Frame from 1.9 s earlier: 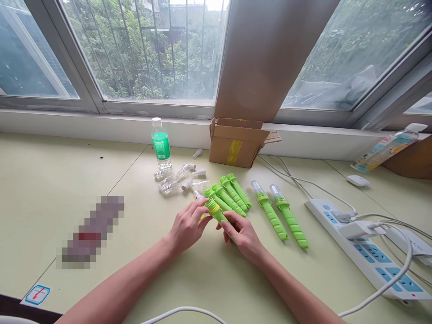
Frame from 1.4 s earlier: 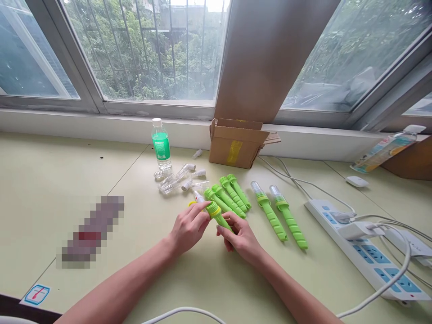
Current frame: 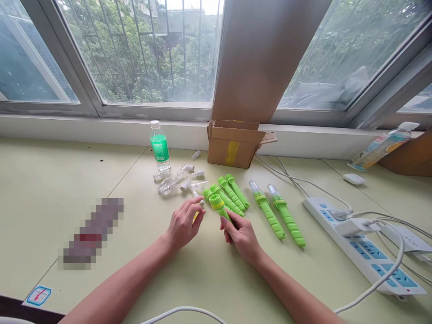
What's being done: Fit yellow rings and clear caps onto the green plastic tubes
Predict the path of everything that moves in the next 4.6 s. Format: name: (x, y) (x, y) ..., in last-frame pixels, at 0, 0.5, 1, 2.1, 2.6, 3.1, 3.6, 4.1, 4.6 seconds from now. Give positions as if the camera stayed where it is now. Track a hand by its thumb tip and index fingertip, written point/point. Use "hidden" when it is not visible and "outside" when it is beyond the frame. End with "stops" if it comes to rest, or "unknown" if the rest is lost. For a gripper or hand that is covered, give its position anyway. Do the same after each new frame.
small white light insert: (196, 195) (200, 201) (201, 201) (204, 202) (204, 203) (203, 203) (199, 199) (202, 201) (204, 198)
left hand: (201, 213)/(203, 213) (199, 208)/(202, 198) (198, 209)/(203, 203) (204, 212)/(205, 200) (203, 212)/(203, 203) (203, 211)/(205, 201) (201, 206)/(197, 193) (205, 210)/(202, 195) (206, 214)/(202, 193)
right hand: (221, 219)/(221, 227) (221, 218)/(218, 223) (221, 218)/(219, 223) (220, 219)/(220, 226) (220, 219)/(218, 224) (220, 218)/(221, 226) (218, 221)/(217, 225) (218, 223)/(213, 216) (218, 222)/(214, 218)

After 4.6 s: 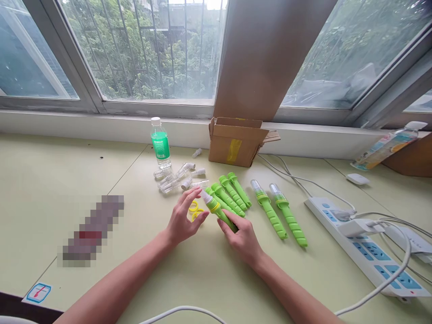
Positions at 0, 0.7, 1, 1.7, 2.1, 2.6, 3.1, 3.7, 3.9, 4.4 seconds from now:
small white light insert: (206, 197) (207, 194) (210, 194) (208, 194) (209, 195) (209, 194) (209, 194) (203, 203) stops
clear plastic cap: (200, 184) (200, 184) (200, 184) (200, 184) (200, 184) (199, 186) (190, 184) (197, 199) (195, 201) (194, 201)
left hand: (207, 213)/(204, 192) (192, 205)/(195, 196) (188, 212)/(194, 216) (196, 196)/(197, 197) (195, 194)/(198, 182) (194, 192)/(194, 188) (181, 184)/(183, 178) (200, 196)/(198, 195) (204, 199)/(197, 196) (202, 199)/(196, 196)

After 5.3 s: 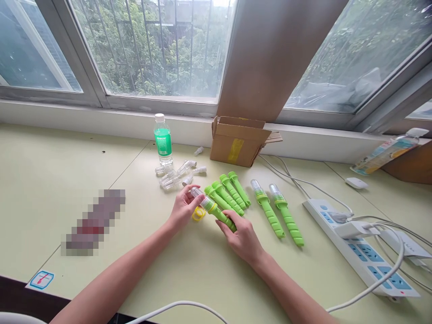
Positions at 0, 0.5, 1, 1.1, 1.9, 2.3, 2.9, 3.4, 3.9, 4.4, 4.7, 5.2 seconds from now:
green plastic tube: (223, 218) (225, 216) (226, 228) (224, 224) (225, 225) (224, 221) (222, 222) (216, 226) (217, 228) (211, 233) (217, 240) (220, 234)
yellow ring: (213, 208) (214, 206) (213, 210) (213, 208) (213, 208) (213, 208) (211, 209) (205, 214) (204, 216) (200, 220) (203, 218) (209, 220)
small white light insert: (205, 201) (206, 198) (205, 200) (205, 199) (205, 199) (205, 200) (204, 200) (197, 207) (197, 209) (194, 212) (196, 209) (203, 213)
clear plastic cap: (200, 196) (202, 195) (201, 195) (202, 194) (203, 194) (201, 196) (201, 196) (193, 202) (192, 203) (191, 209) (195, 205) (201, 211)
left hand: (205, 196)/(201, 189) (206, 195)/(203, 191) (206, 197)/(205, 189) (206, 196)/(205, 188) (206, 197)/(209, 195) (206, 196)/(207, 195) (205, 195)/(206, 189) (206, 199)/(200, 194) (203, 198)/(201, 193) (190, 178)/(189, 197) (192, 176)/(194, 194) (204, 178)/(198, 202)
right hand: (220, 222)/(220, 218) (222, 221)/(222, 214) (221, 218)/(220, 232) (220, 219)/(220, 231) (221, 219)/(222, 236) (222, 223)/(219, 212) (218, 221)/(214, 223) (214, 229)/(211, 216) (214, 228)/(210, 232) (207, 232)/(209, 242) (211, 227)/(208, 242) (211, 231)/(221, 242)

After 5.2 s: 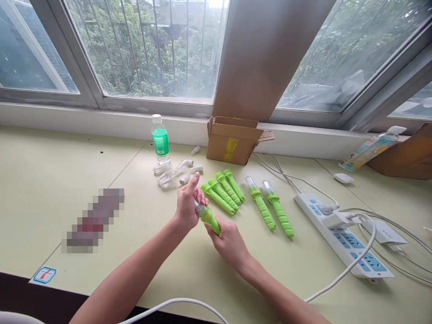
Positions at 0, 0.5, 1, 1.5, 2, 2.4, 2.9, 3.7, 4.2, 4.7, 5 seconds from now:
green plastic tube: (215, 226) (210, 231) (247, 198) (249, 201) (247, 204) stops
yellow ring: (206, 215) (207, 215) (248, 184) (247, 192) (249, 192) hidden hidden hidden hidden hidden hidden
small white light insert: (200, 208) (201, 204) (244, 176) (243, 185) (236, 186) stops
clear plastic cap: (197, 205) (198, 200) (242, 173) (241, 183) (235, 184) stops
green plastic tube: (234, 185) (234, 185) (234, 185) (234, 185) (234, 185) (228, 185) (231, 186) (235, 185) (223, 197) stops
yellow ring: hidden hidden hidden hidden (192, 199) (191, 198) (191, 197) (202, 201) (198, 193) (195, 195) (192, 198)
left hand: (200, 174)/(194, 197) (199, 171)/(202, 193) (208, 211)/(208, 196) (205, 215)/(199, 203) (199, 213)/(196, 212) (202, 209)/(206, 210) (207, 213)/(213, 210) (204, 205)/(207, 200) (200, 199)/(201, 188) (200, 197)/(197, 192) (196, 190)/(190, 193)
right hand: (208, 225)/(217, 235) (203, 234)/(214, 239) (251, 204)/(253, 190) (253, 206)/(250, 197) (239, 205)/(233, 196) (231, 205)/(232, 195) (233, 203)/(232, 201) (252, 196)/(250, 189) (244, 198)/(241, 194) (242, 198)/(241, 195) (240, 199)/(239, 198)

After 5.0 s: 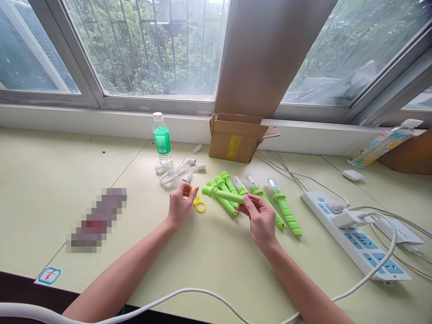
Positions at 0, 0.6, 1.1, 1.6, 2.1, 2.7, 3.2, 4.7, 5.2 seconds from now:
green plastic tube: (224, 195) (214, 199) (218, 200) (221, 210) stops
yellow ring: (195, 197) (194, 189) (198, 189) (203, 195) stops
left hand: (199, 190)/(193, 193) (194, 186)/(197, 188) (203, 192)/(197, 188) (209, 199)/(198, 200) (210, 200)/(198, 201) (204, 194)/(203, 197) (209, 199)/(205, 196) (211, 200)/(201, 202) (211, 200)/(202, 202)
right hand: (244, 198)/(244, 197) (232, 206)/(235, 205) (231, 208)/(235, 206) (223, 218)/(221, 207) (226, 218)/(222, 209) (227, 218)/(224, 208) (227, 216)/(224, 206) stops

